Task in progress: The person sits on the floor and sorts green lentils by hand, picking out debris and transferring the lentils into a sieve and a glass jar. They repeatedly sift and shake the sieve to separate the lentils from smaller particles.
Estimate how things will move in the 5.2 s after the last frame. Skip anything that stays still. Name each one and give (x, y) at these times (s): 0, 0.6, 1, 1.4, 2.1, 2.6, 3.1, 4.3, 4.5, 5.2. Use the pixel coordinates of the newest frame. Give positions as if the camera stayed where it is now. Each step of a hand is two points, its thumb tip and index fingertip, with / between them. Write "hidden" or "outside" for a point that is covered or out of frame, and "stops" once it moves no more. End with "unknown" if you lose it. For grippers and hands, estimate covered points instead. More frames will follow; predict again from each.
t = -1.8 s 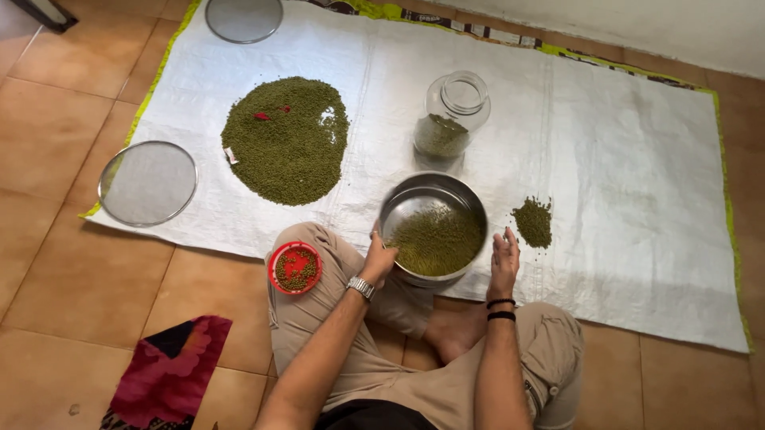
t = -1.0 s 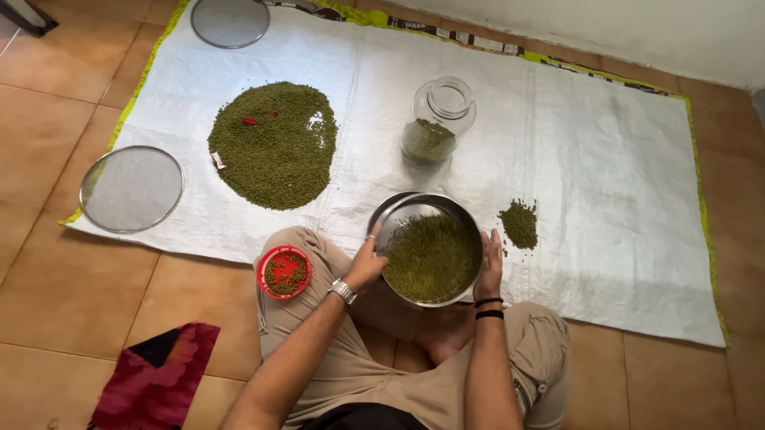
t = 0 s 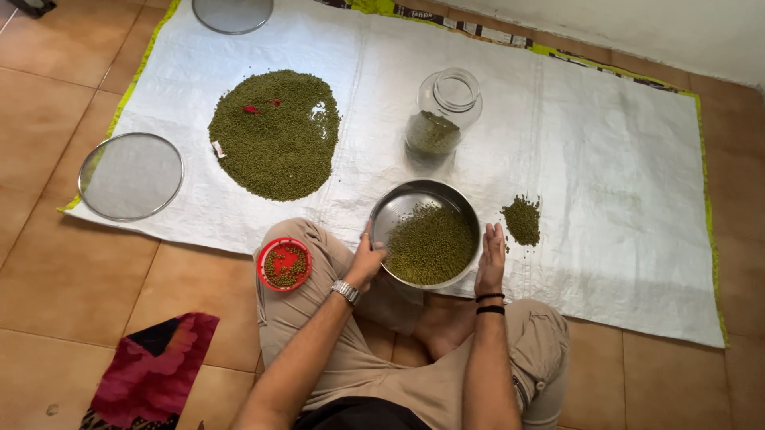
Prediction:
round steel sieve with green lentils: (426, 234) (423, 230) (416, 224) (437, 235) (427, 234) (430, 237) (417, 219) (419, 224) (433, 239) (428, 240)
right hand: (500, 236)/(499, 224) (499, 234)/(498, 221) (500, 236)/(497, 222) (503, 235)/(492, 220) (505, 237)/(500, 222) (494, 234)/(488, 218) (507, 241)/(500, 226) (508, 237)/(502, 223) (499, 236)/(478, 221) (487, 242)/(471, 231)

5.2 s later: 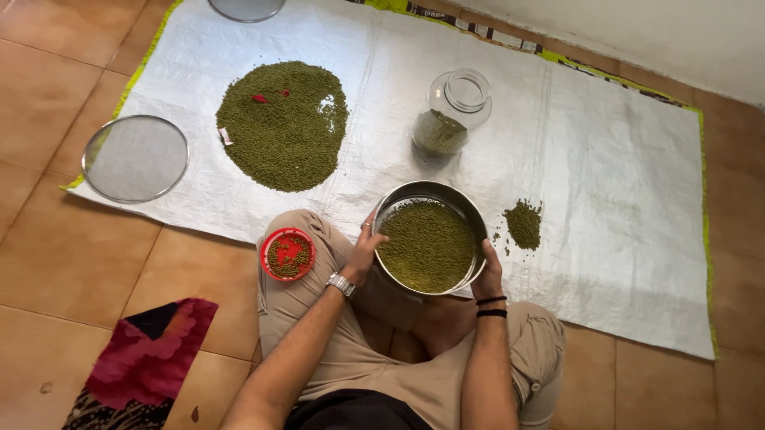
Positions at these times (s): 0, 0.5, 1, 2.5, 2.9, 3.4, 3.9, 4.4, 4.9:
left hand: (385, 237)/(375, 207) (399, 245)/(381, 207) (387, 262)/(367, 225) (397, 249)/(377, 215) (396, 253)/(374, 216) (401, 257)/(382, 217) (400, 253)/(378, 219) (399, 252)/(378, 218) (396, 248)/(377, 213)
right hand: (488, 243)/(472, 231) (492, 242)/(484, 226) (454, 246)/(465, 223) (452, 260)/(449, 234) (405, 258)/(405, 246) (456, 211)/(456, 200) (391, 242)/(391, 218) (415, 245)/(434, 218) (412, 218)/(426, 196)

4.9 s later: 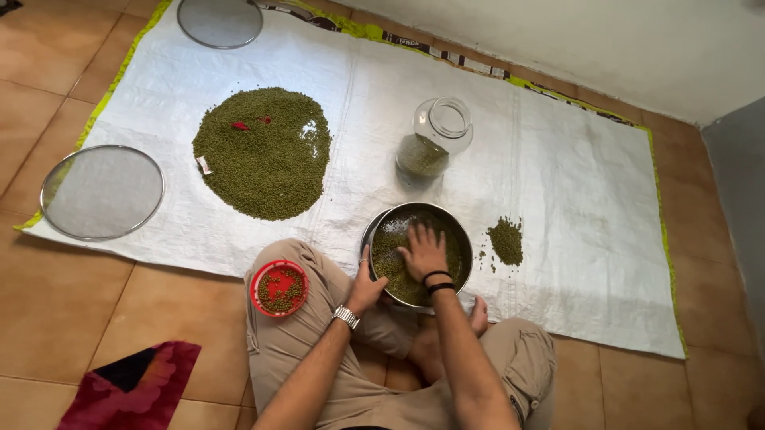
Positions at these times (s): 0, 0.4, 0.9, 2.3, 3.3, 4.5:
right hand: (400, 247)/(411, 224) (385, 275)/(393, 246) (420, 275)/(416, 250) (390, 280)/(386, 252) (415, 264)/(411, 253) (397, 249)/(408, 228)

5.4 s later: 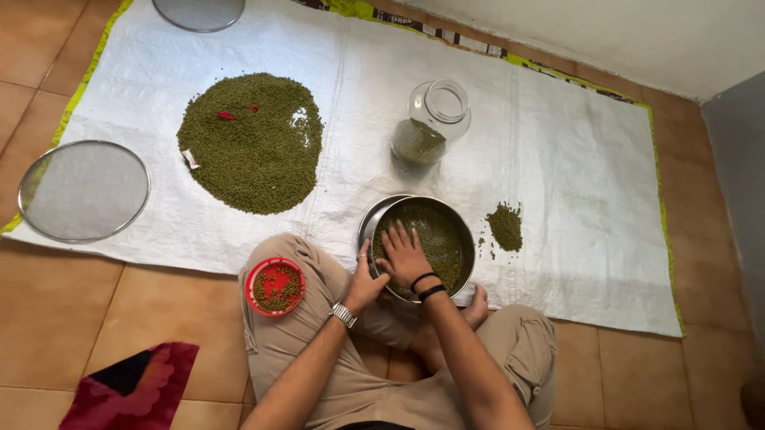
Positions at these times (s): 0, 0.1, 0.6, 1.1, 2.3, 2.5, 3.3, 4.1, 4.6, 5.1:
right hand: (377, 260)/(384, 231) (389, 247)/(399, 220) (385, 276)/(381, 243) (409, 272)/(427, 242) (430, 274)/(427, 256) (453, 264)/(448, 257) (408, 243)/(431, 219) (395, 273)/(406, 239) (416, 254)/(428, 224) (478, 246)/(478, 237)

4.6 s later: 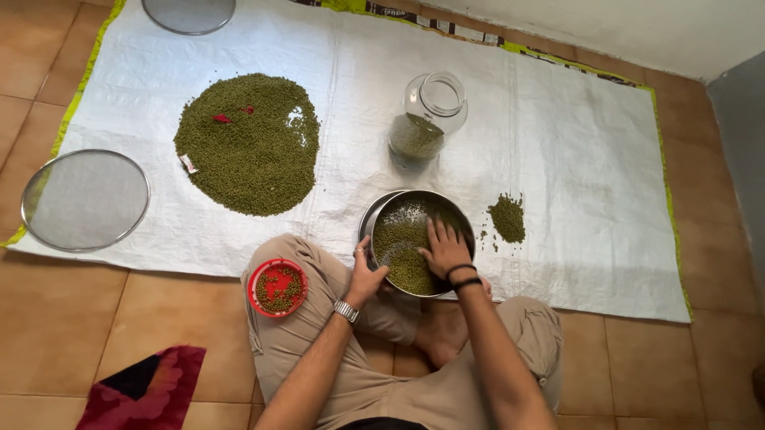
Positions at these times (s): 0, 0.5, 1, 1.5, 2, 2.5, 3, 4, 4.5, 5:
round steel sieve with green lentils: (422, 244) (421, 237) (410, 237) (411, 237) (410, 236) (407, 238) (419, 236) (436, 235) (438, 238) (445, 242)
left hand: (388, 265)/(366, 232) (386, 264)/(367, 236) (364, 234)/(358, 226) (359, 234)/(360, 227) (361, 237)/(361, 227) (355, 238)/(353, 226) (362, 241)/(367, 226) (376, 246)/(377, 230) (380, 253)/(375, 230) (379, 248)/(383, 234)
right hand: (418, 247)/(430, 217) (481, 238)/(481, 229) (451, 256)/(460, 239) (450, 254)/(458, 240) (446, 260)/(462, 238) (445, 262)/(457, 244) (458, 258)/(471, 241) (477, 248)/(479, 232) (478, 257)/(483, 237) (483, 260)/(487, 240)

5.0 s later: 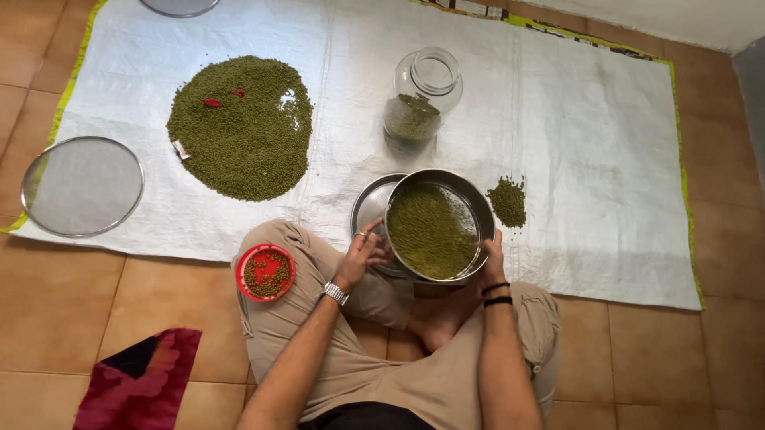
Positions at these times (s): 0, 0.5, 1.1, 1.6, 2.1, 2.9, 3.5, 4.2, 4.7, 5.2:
round steel sieve with green lentils: (440, 226) (429, 231) (416, 225) (417, 224) (413, 222) (412, 223) (432, 225) (418, 216) stops
left hand: (372, 232)/(378, 218) (373, 229)/(372, 214) (364, 218)/(361, 205) (366, 218)/(360, 204) (366, 225)/(356, 199) (371, 223)/(358, 198) (374, 235)/(366, 211) (373, 225)/(358, 195) stops
right hand: (479, 243)/(485, 223) (470, 240)/(466, 224) (464, 236)/(461, 230) (467, 235)/(459, 228) (458, 236)/(465, 220) (456, 239)/(454, 226) (473, 232)/(472, 222) (463, 234)/(473, 217) stops

